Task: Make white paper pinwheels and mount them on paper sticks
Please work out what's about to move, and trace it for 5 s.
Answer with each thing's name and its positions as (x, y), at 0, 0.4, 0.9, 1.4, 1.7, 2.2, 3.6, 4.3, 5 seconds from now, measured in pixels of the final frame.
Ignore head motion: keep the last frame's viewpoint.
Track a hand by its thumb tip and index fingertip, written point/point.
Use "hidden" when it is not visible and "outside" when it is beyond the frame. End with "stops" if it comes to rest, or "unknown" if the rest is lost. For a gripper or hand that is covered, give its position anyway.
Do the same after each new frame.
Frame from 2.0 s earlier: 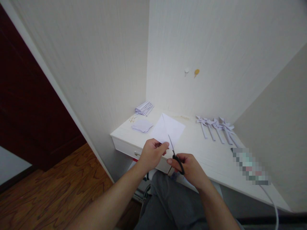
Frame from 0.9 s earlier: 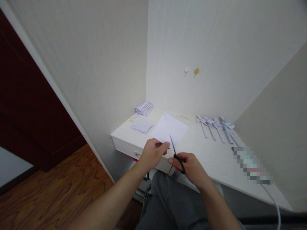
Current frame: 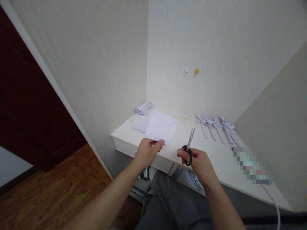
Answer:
white paper square with diagonal cuts: (161, 128) (177, 142) (169, 156) (172, 156) (172, 156) (171, 154) (166, 144) (162, 154) (181, 104)
black-handled scissors: (189, 147) (195, 147) (188, 150) (190, 147) (191, 147) (191, 147) (187, 145) (191, 143) (189, 128)
left hand: (165, 141)/(162, 149) (174, 155)/(172, 155) (169, 154)/(168, 150) (172, 155)/(170, 152) (172, 154)/(170, 151) (172, 152)/(171, 148) (166, 142)/(165, 142) (163, 155)/(161, 149) (182, 103)/(180, 103)
right hand: (176, 150)/(178, 155) (182, 150)/(184, 158) (178, 156)/(182, 161) (179, 153)/(182, 156) (179, 152)/(182, 156) (179, 152)/(182, 154) (184, 150)/(189, 152) (189, 146)/(193, 145) (187, 129)/(189, 130)

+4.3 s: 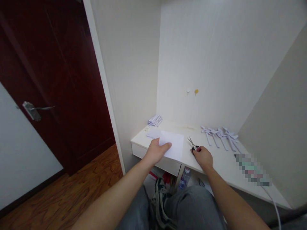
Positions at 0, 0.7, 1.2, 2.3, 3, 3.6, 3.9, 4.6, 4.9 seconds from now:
white paper square with diagonal cuts: (171, 145) (184, 116) (196, 106) (188, 104) (190, 104) stops
black-handled scissors: (194, 146) (193, 135) (192, 132) (188, 127) stops
left hand: (172, 144)/(171, 142) (184, 115)/(183, 115) (197, 104)/(196, 105) (189, 102)/(188, 104) (192, 102)/(190, 104) stops
right hand: (193, 149)/(196, 148) (191, 136)/(194, 137) (193, 135)/(195, 136) (194, 110)/(192, 108) (197, 109)/(197, 108) (197, 109)/(198, 108) (198, 108)/(199, 108) (198, 107)/(202, 106) (198, 107)/(202, 106)

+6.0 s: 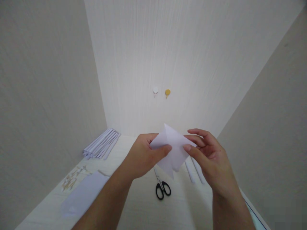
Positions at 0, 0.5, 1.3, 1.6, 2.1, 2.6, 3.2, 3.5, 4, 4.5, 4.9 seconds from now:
white paper square with diagonal cuts: (171, 148) (173, 137) (164, 136) (165, 135) (165, 135) (164, 135) (165, 135) (165, 135) (166, 135) (170, 143) (166, 136)
left hand: (174, 147)/(172, 148) (169, 135)/(166, 130) (166, 135)/(165, 134) (167, 135)/(165, 136) (168, 135)/(166, 136) (168, 135)/(166, 135) (169, 135)/(167, 136) (168, 135)/(167, 137) (168, 134)/(164, 138) (167, 140)/(162, 137) (171, 140)/(169, 139)
right hand: (184, 146)/(188, 135) (190, 138)/(193, 137) (181, 153)/(179, 147) (180, 153)/(179, 150) (181, 149)/(183, 148) (181, 147)/(184, 147) (182, 145)/(188, 144) (181, 145)/(188, 141) (179, 147)/(186, 141) (186, 143)/(190, 137) (179, 145)/(182, 143)

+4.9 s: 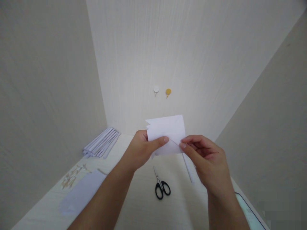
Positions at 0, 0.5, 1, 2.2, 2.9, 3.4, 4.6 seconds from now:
left hand: (171, 139)/(169, 138) (166, 135)/(165, 134) (167, 136)/(166, 135) (169, 136)/(168, 134) (168, 136)/(168, 134) (168, 136)/(165, 138) (165, 133)/(164, 126)
right hand: (180, 145)/(182, 142) (183, 153)/(181, 147) (180, 152)/(179, 149) (182, 148)/(185, 146) (182, 146)/(186, 145) (182, 148)/(190, 146) (185, 155)/(183, 147)

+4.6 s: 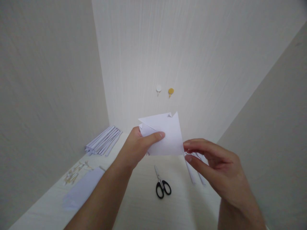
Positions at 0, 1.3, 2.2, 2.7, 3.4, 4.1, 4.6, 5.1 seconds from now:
white paper square with diagonal cuts: (163, 135) (166, 137) (161, 143) hidden hidden (139, 200) (144, 160) (146, 124)
black-handled scissors: (161, 182) (161, 182) (161, 182) (161, 182) (161, 182) (161, 182) (156, 178) (158, 176)
left hand: (166, 132)/(165, 126) (171, 136)/(169, 134) (165, 142)/(163, 138) unknown
right hand: (187, 155)/(185, 147) (182, 150)/(183, 148) (180, 149)/(182, 145) unknown

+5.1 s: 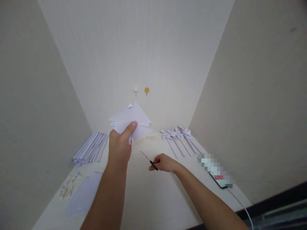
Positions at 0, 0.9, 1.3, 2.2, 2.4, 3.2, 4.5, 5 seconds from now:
white paper square with diagonal cuts: (132, 123) (116, 119) (115, 119) (115, 120) (115, 120) (115, 120) (144, 140) (143, 128)
black-handled scissors: (150, 162) (156, 140) (155, 140) (155, 139) (155, 139) (155, 139) (176, 123) (178, 120)
left hand: (137, 121)/(131, 114) (118, 117)/(116, 111) (118, 117)/(117, 111) (120, 116)/(118, 110) (120, 116)/(118, 110) (119, 116)/(117, 110) (141, 141)/(145, 144) (135, 125)/(133, 123)
right hand: (148, 165)/(152, 166) (142, 149)/(153, 147) (141, 147)/(153, 147) (142, 146)/(156, 145) (142, 146)/(156, 145) (142, 146)/(156, 145) (156, 134)/(162, 134) (158, 126)/(162, 126)

